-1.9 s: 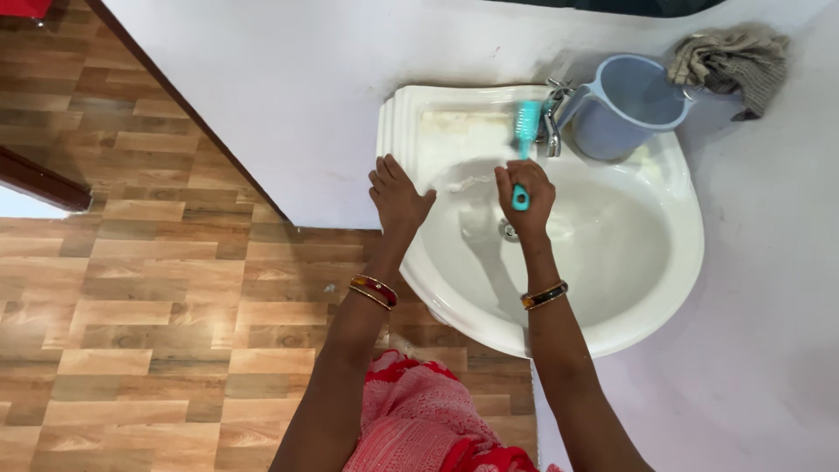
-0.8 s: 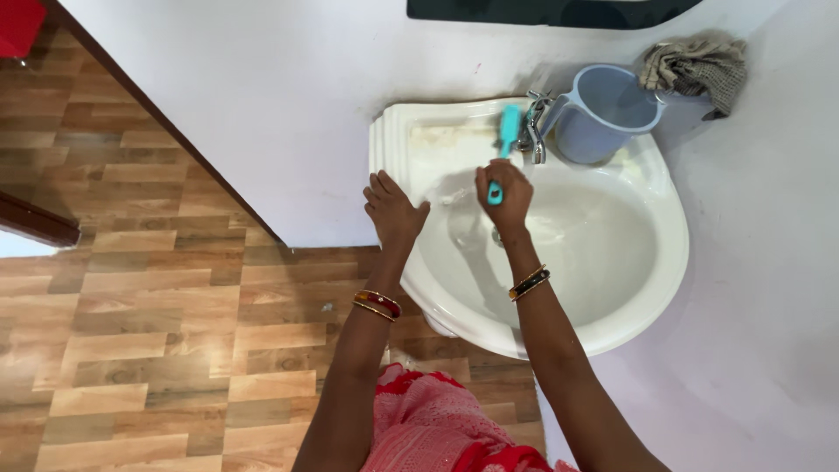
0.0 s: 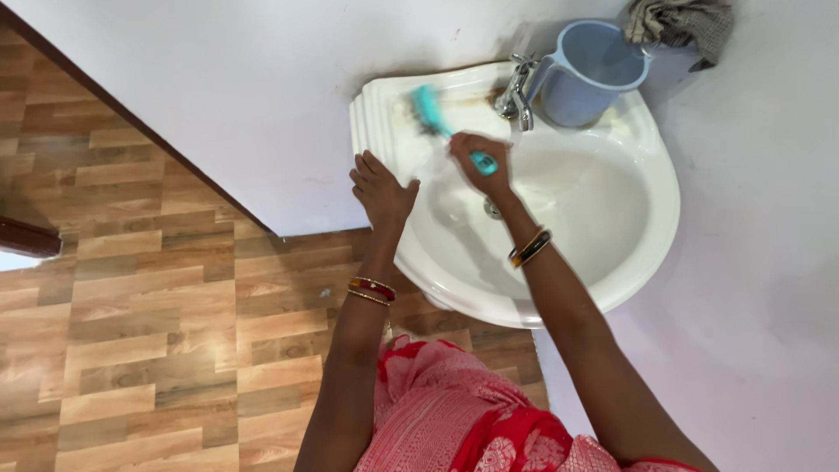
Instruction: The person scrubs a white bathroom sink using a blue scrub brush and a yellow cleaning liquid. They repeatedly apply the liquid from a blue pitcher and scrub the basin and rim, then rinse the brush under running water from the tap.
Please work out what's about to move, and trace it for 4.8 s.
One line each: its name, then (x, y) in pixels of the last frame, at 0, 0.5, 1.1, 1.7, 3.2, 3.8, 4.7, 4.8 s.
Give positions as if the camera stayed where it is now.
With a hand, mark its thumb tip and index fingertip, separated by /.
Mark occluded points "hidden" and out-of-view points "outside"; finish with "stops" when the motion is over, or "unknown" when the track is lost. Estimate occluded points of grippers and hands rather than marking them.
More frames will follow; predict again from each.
turquoise scrub brush: (452, 134) (619, 120) (618, 61) (708, 4) (438, 135) (439, 127) (441, 131) (445, 134)
right hand: (454, 147)/(457, 156) (658, 65)/(645, 80) (634, 27)/(625, 43) outside (445, 155)/(440, 149) (449, 141)/(441, 133) (448, 151)/(441, 149) (452, 145)/(446, 143)

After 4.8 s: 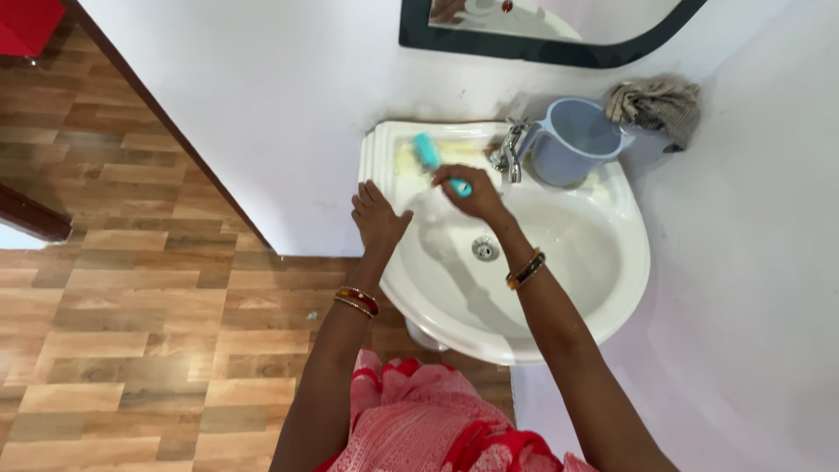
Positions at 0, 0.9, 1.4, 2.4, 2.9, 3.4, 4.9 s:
turquoise scrub brush: (440, 169) (431, 185) (449, 177) (437, 189) (444, 172) (474, 164) (459, 185)
right hand: (445, 179)/(440, 176) (438, 197)/(434, 189) (438, 207)/(434, 204) (450, 200)/(446, 196) (434, 202)/(431, 198) (460, 187)/(457, 181) (463, 212)/(459, 208)

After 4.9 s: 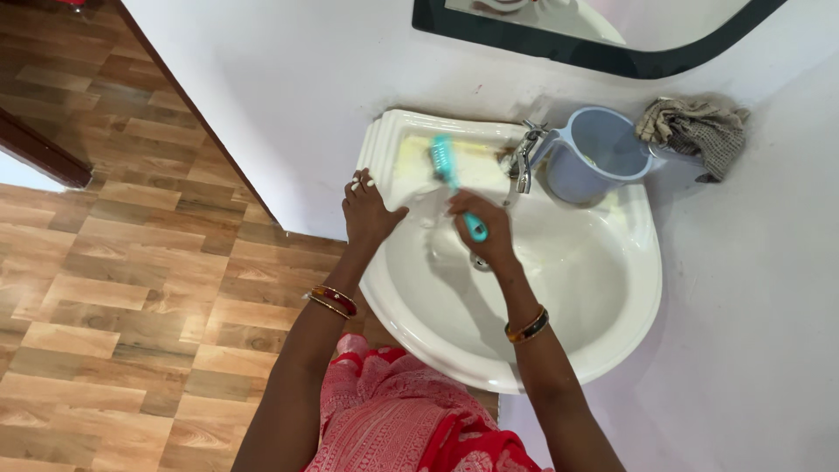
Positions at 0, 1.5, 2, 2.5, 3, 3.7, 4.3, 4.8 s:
turquoise scrub brush: (456, 190) (441, 216) (475, 195) (447, 200) (433, 183) (476, 181) (492, 193) (464, 171)
left hand: (405, 213)/(364, 172) (404, 214)/(362, 172) (403, 213)/(363, 173) (405, 212)/(365, 170) (408, 211)/(367, 169) (405, 216)/(366, 178) (404, 215)/(369, 165) (398, 177)/(387, 125)
right hand: (458, 219)/(453, 215) (461, 234)/(456, 221) (470, 223)/(473, 209) (452, 223)/(453, 210) (437, 205)/(436, 190) (470, 203)/(472, 190) (481, 220)/(485, 203) (452, 199)/(455, 184)

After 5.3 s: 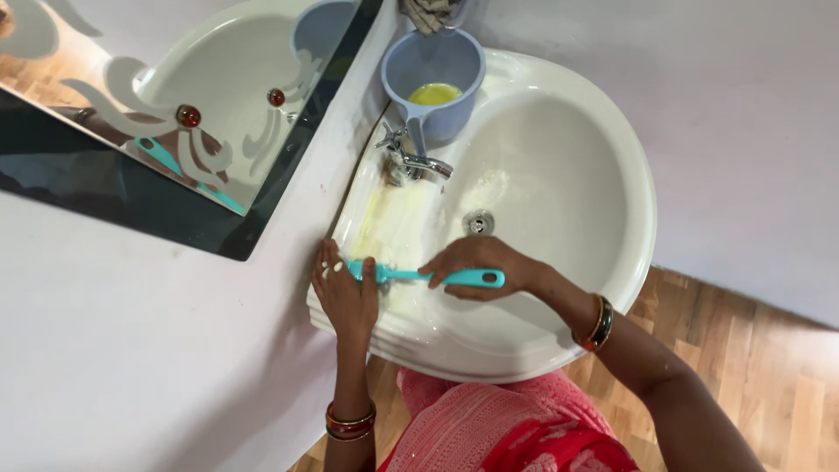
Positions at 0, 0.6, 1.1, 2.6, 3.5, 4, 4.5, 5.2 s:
turquoise scrub brush: (422, 275) (412, 234) (383, 286) (458, 275) (435, 260) (408, 272) (401, 259) (375, 296)
left hand: (370, 259)/(331, 242) (357, 255)/(322, 236) (354, 257)/(322, 236) (348, 257)/(318, 239) (349, 258)/(322, 241) (346, 260)/(321, 237) stops
right hand: (452, 281)/(439, 272) (428, 256)/(419, 247) (394, 305)/(386, 290) (487, 293)/(476, 283) (456, 275)/(449, 270) (430, 278)/(421, 275) (410, 277)/(403, 264) (365, 331)/(376, 292)

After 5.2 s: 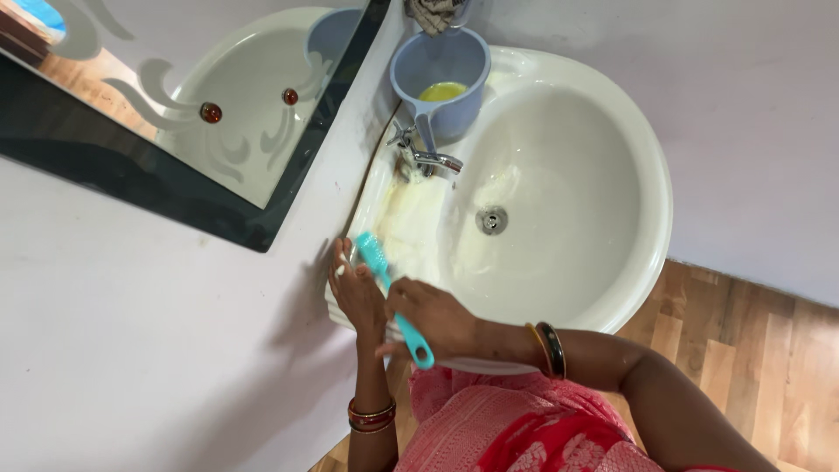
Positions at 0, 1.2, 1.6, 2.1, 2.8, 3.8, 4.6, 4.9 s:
turquoise scrub brush: (393, 296) (419, 247) (423, 247) (416, 274) (453, 286) (412, 268) (429, 255) (445, 271)
left hand: (360, 265)/(338, 238) (357, 268)/(339, 240) (354, 269)/(339, 241) (349, 279)/(323, 246) (344, 285)/(323, 248) (342, 281)/(328, 247) stops
right hand: (385, 330)/(394, 292) (424, 270)/(418, 261) (428, 264)/(419, 260) (431, 283)/(422, 278) (455, 286)/(449, 287) (420, 280)/(414, 276) (439, 262)/(428, 262) (461, 265)/(448, 263)

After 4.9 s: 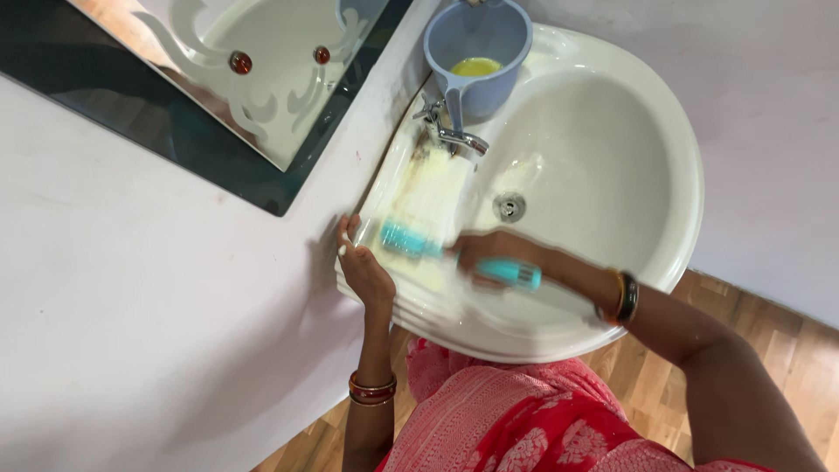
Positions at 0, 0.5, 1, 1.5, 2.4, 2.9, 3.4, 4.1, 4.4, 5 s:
turquoise scrub brush: (458, 256) (489, 257) (473, 295) (481, 311) (619, 251) (508, 22) (616, 1) (625, 210) (577, 293) (642, 269)
left hand: (356, 247)/(343, 214) (358, 246)/(344, 214) (364, 249)/(348, 216) (365, 247)/(346, 218) (363, 246)/(355, 225) (361, 231)/(365, 216) (367, 226)/(370, 217) (372, 232)/(366, 225) stops
right hand: (475, 251)/(461, 248) (507, 269)/(500, 264) (494, 324)/(489, 315) (502, 341)/(496, 332) (609, 277)/(602, 270) (502, 45)/(500, 36) outside (624, 220)/(624, 209) (595, 297)/(577, 281) (655, 258)/(642, 252)

